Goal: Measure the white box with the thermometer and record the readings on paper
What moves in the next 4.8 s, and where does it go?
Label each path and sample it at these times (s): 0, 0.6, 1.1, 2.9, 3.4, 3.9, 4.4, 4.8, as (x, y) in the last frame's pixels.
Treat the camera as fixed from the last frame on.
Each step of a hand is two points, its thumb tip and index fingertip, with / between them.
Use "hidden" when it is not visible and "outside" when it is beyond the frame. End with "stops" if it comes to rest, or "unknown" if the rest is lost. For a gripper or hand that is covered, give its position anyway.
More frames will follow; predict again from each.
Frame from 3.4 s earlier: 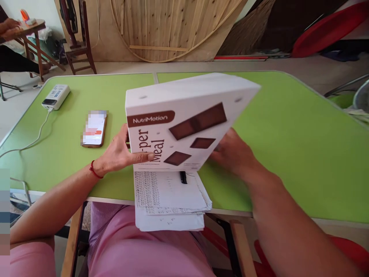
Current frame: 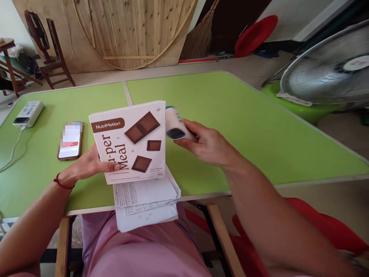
white NutriMotion box: (131, 142) (134, 144) (111, 112) (133, 110) stops
white and blue infrared thermometer: (178, 128) (176, 144) (171, 138) stops
black pen: hidden hidden (152, 154) (199, 151) (158, 143) (169, 143) (165, 147) (156, 146)
left hand: (124, 169)/(126, 151) (123, 171)/(126, 151) (114, 146)/(107, 134) (140, 212)/(147, 168) (140, 212)/(146, 168) (151, 220)/(150, 168) (154, 223)/(149, 169) (157, 224)/(150, 169)
right hand: (173, 142)/(170, 134) (170, 149)/(161, 141) (156, 165)/(150, 154) (172, 149)/(163, 150) (136, 148)/(141, 148) (142, 146)/(145, 145) (143, 150)/(140, 150) (144, 152)/(141, 151)

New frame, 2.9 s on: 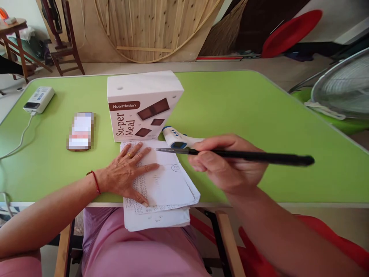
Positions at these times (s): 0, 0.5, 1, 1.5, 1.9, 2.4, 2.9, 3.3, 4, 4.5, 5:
black pen: (236, 155) (176, 141) (188, 142) (185, 147) (176, 147) (191, 143) (184, 141) (179, 146) stops
left hand: (147, 210)/(157, 166) (147, 210)/(157, 166) (159, 220)/(160, 166) (163, 224)/(161, 167) (166, 225)/(162, 168) (163, 222)/(161, 166) (160, 203)/(161, 168) (159, 201)/(161, 168) stops
right hand: (201, 149)/(188, 149) (150, 144)/(155, 144) (156, 142)/(159, 141) (157, 147)/(154, 146) (157, 149)/(155, 148) (159, 145)/(157, 144) (156, 143)/(158, 144) (153, 143)/(156, 148) stops

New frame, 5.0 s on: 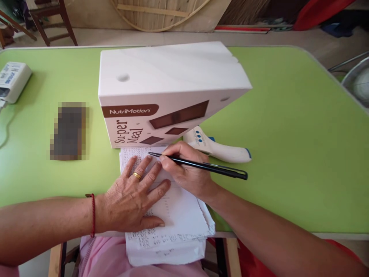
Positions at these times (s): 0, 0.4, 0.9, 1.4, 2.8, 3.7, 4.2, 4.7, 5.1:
white NutriMotion box: (167, 99) (167, 99) (167, 99) (167, 99) (167, 99) (167, 99) (167, 99) (154, 92) (142, 87)
white and blue infrared thermometer: (217, 147) (217, 147) (217, 147) (217, 147) (217, 147) (217, 147) (217, 147) (217, 147) (201, 141)
black pen: (199, 165) (200, 164) (201, 165) (208, 165) (203, 165) (235, 196) (184, 168) (172, 172) (172, 172)
right hand: (162, 155)/(166, 161) (163, 154)/(167, 161) (163, 154)/(168, 161) (168, 153)/(171, 160) (165, 154)/(169, 162) (179, 164)/(179, 173) (196, 153)/(174, 144) (196, 155)/(179, 147) (199, 148)/(205, 148)

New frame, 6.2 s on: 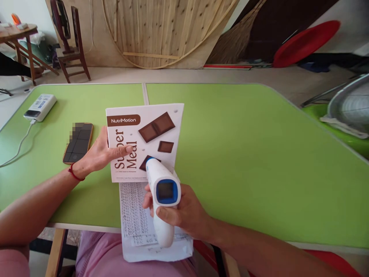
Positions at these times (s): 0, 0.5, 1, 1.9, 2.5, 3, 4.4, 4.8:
white NutriMotion box: (144, 142) (145, 142) (144, 142) (144, 141) (144, 141) (134, 122) (139, 124) (139, 124)
white and blue infrared thermometer: (164, 196) (162, 197) (161, 196) (163, 195) (189, 155) (183, 159) (187, 157) (187, 157)
black pen: (165, 179) (165, 179) (165, 179) (165, 179) (165, 179) (165, 179) (200, 189) (178, 172)
left hand: (137, 152)/(134, 134) (139, 154)/(136, 136) (139, 151)/(134, 135) (139, 152)/(134, 134) (140, 151)/(135, 137) (129, 141)/(119, 113) (156, 223)/(152, 184) (150, 221)/(155, 180)
right hand: (151, 210)/(149, 203) (150, 210)/(153, 207) (152, 210)/(154, 204) (155, 214)/(154, 201) (192, 163)/(182, 151) (191, 163)/(175, 150) (185, 178)/(159, 171) (151, 166)/(152, 167)

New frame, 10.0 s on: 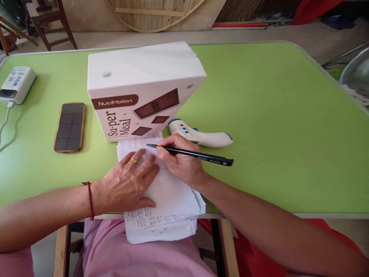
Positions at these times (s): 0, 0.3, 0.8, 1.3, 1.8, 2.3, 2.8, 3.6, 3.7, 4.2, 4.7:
white NutriMotion box: (141, 94) (141, 94) (141, 94) (140, 98) (118, 97) (145, 132) (146, 136) stops
white and blue infrared thermometer: (198, 135) (198, 135) (198, 135) (198, 135) (198, 135) (194, 135) (282, 118) (180, 168) (184, 169) stops
black pen: (190, 154) (204, 174) (173, 163) (173, 164) (173, 164) (173, 164) (173, 164) hidden hidden hidden hidden
left hand: (154, 203)/(157, 166) (153, 203)/(155, 167) (152, 194)/(153, 170) (122, 128)/(107, 87) (108, 124)/(106, 110) (133, 149)/(128, 127) (135, 158)/(127, 132) (136, 158)/(128, 145) (136, 158)/(129, 145) (136, 158)/(131, 142) (139, 158)/(131, 144)
right hand: (159, 146)/(160, 151) (167, 153)/(159, 156) (176, 154)/(163, 144) (160, 163)/(160, 148) (160, 165)/(159, 147) (204, 141)/(191, 125) (208, 147)/(211, 126) (177, 203)/(154, 192) (177, 200)/(153, 193) (176, 204)/(158, 192) (181, 203)/(158, 194)

